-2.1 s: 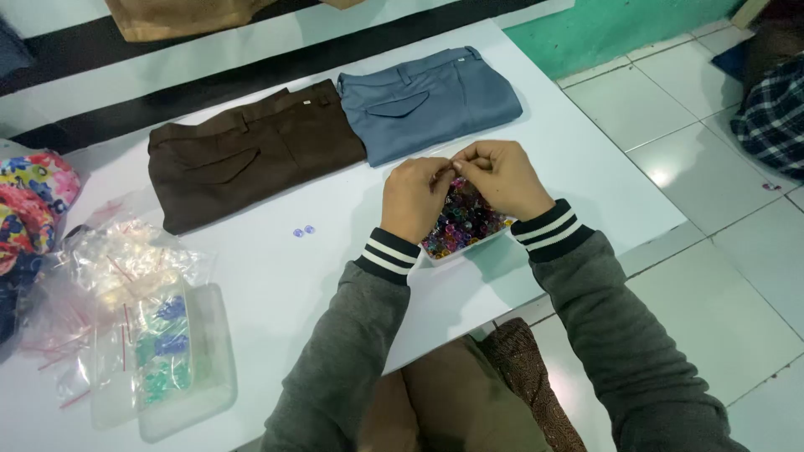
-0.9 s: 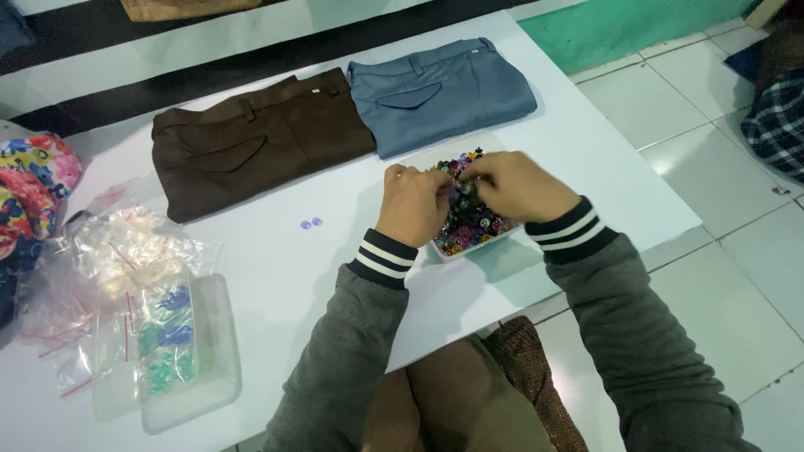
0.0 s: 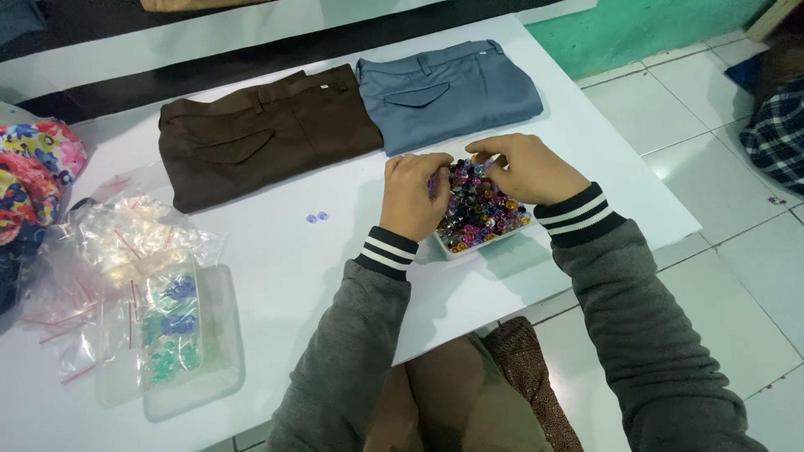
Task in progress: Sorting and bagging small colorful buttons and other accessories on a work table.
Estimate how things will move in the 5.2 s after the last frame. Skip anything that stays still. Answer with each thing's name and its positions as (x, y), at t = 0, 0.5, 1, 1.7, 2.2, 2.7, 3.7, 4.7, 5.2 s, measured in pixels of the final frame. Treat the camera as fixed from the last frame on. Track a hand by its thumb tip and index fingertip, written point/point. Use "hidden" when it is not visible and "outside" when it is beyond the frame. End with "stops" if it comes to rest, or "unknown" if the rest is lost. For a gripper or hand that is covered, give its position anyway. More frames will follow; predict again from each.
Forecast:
left hand: (442, 173)/(453, 162) (444, 174)/(454, 163) (452, 173)/(455, 159) (447, 182)/(443, 175) (448, 191)/(448, 186) (450, 194)/(456, 187) (443, 179)/(447, 170) (443, 172)/(446, 161) (439, 173)/(444, 162)
right hand: (490, 166)/(473, 149) (484, 175)/(480, 167) (465, 169)/(456, 166) (465, 192)/(449, 179) (500, 208)/(491, 198) (482, 188)/(475, 175) (488, 176)/(468, 173) (480, 176)/(474, 167) (482, 169)/(473, 158)

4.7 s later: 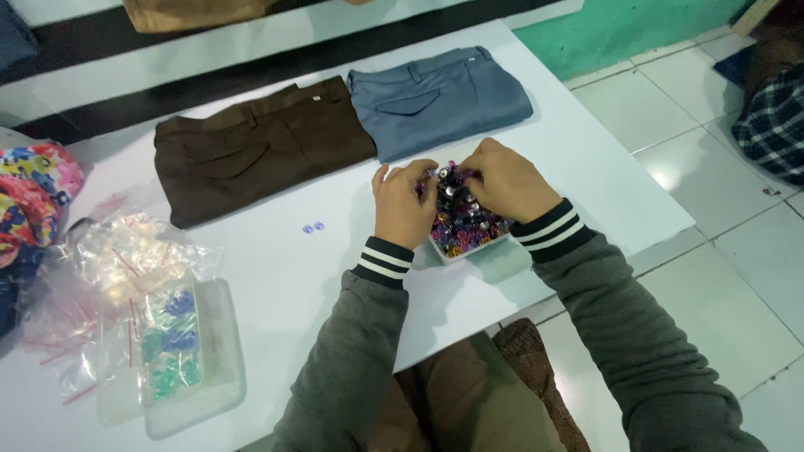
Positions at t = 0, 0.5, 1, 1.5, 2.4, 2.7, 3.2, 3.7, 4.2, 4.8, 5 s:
left hand: (434, 178)/(436, 168) (431, 180)/(435, 169) (435, 182)/(440, 170) (427, 191)/(434, 163) (424, 185)/(437, 176) (423, 186)/(436, 176) (437, 185)/(444, 158) (443, 182)/(448, 171) (451, 206)/(454, 195) (443, 207)/(449, 195) (439, 203)/(444, 192)
right hand: (471, 181)/(465, 172) (472, 174)/(463, 163) (461, 187)/(455, 174) (457, 214)/(444, 208) (464, 195)/(455, 181) (451, 200)/(442, 189) (471, 165)/(467, 135) (452, 173)/(444, 142) (486, 202)/(479, 197) (472, 195)/(462, 186) (468, 210)/(457, 203)

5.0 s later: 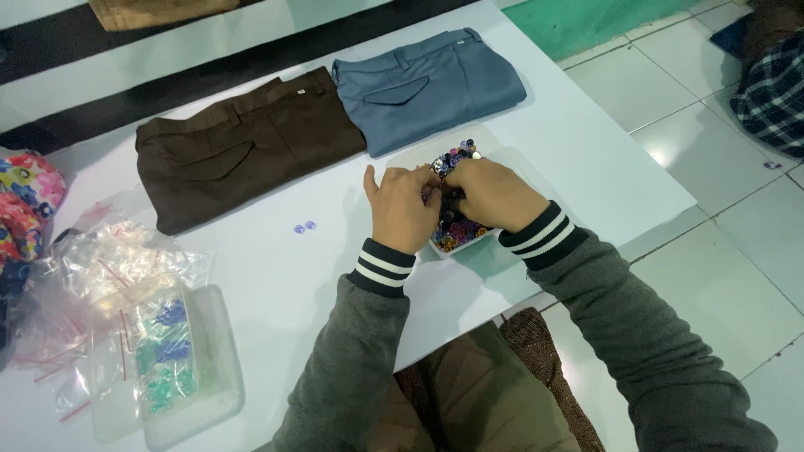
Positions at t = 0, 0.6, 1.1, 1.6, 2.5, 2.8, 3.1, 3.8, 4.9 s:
left hand: (433, 193)/(437, 181) (437, 192)/(438, 181) (431, 191)/(432, 178) (427, 189)/(430, 177) (433, 180)/(435, 168) (433, 176)/(434, 158) (446, 182)/(445, 160) (434, 176)/(435, 166) (327, 231)/(324, 218)
right hand: (462, 199)/(451, 192) (463, 182)/(453, 166) (461, 174)/(448, 166) (458, 177)/(446, 169) (456, 171)/(446, 166) (458, 164)/(452, 156) (452, 169)/(444, 131) (457, 182)/(444, 178) (346, 245)/(334, 237)

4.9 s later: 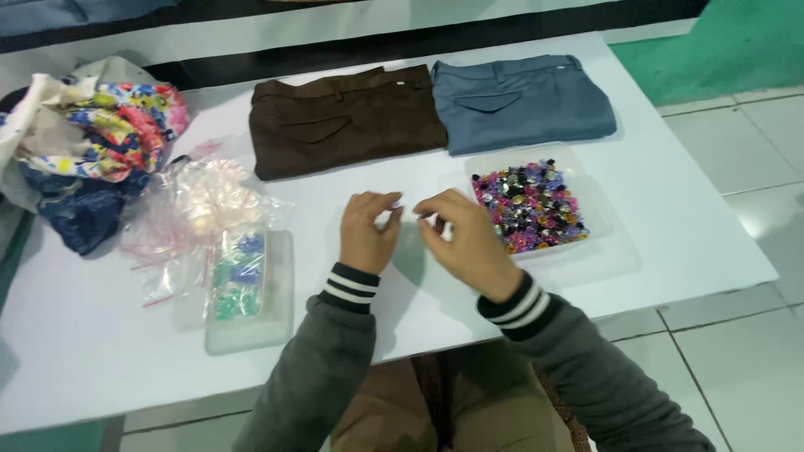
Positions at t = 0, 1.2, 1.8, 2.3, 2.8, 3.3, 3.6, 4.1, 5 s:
left hand: (399, 209)/(401, 197) (370, 216)/(369, 214) (367, 219)/(369, 213) (362, 218)/(362, 208) stops
right hand: (420, 223)/(412, 212) (386, 221)/(382, 212) (388, 222)/(385, 213) (386, 222)/(383, 208) (385, 224)/(382, 214) (382, 226)/(381, 216) (386, 227)/(385, 215) (393, 255)/(391, 227) (387, 240)/(382, 220)

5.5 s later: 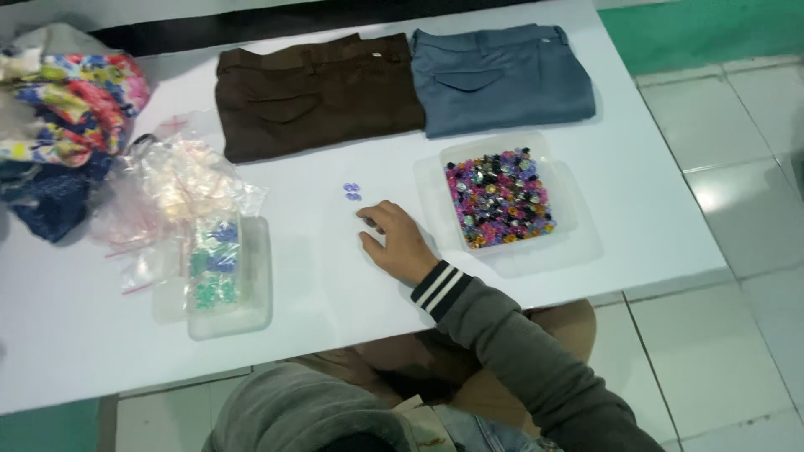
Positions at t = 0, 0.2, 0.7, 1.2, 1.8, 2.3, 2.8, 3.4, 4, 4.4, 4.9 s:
right hand: (365, 237)/(360, 218) (366, 235)/(361, 217) (384, 259)/(379, 237) (528, 229)/(513, 226) (576, 193)/(554, 167) (554, 195)/(546, 161) (533, 196)/(530, 144) (531, 193)/(519, 153) (527, 191)/(514, 164) (524, 190)/(511, 163) (520, 195)/(510, 177)

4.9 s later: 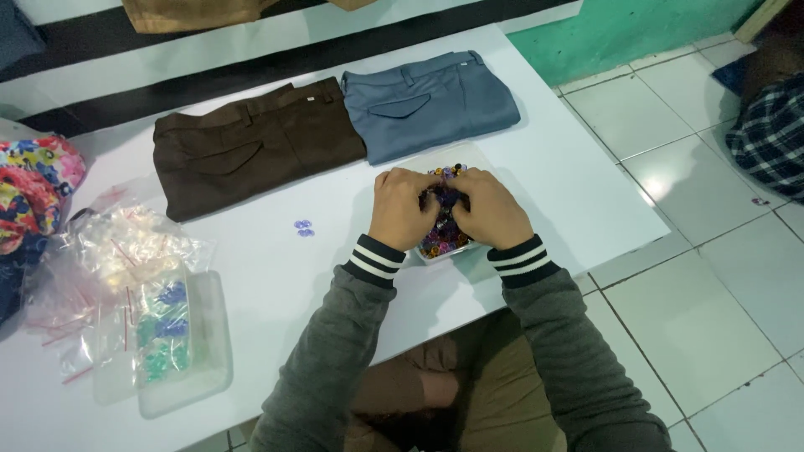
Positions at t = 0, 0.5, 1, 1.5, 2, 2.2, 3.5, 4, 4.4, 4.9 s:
left hand: (433, 196)/(441, 183) (428, 219)/(435, 206) (425, 197)/(438, 182) (422, 192)/(433, 184) (405, 191)/(420, 186) (407, 195)/(421, 189) (420, 193)/(428, 184) (433, 185)/(432, 171) (433, 188)/(434, 180) (427, 199)/(427, 190)
right hand: (459, 200)/(446, 185) (456, 192)/(447, 175) (458, 187)/(449, 178) (435, 209)/(427, 182) (444, 206)/(436, 181) (447, 208)/(436, 189) (457, 185)/(449, 187) (430, 164)/(424, 180) (440, 174)/(432, 188) (453, 203)/(443, 190)

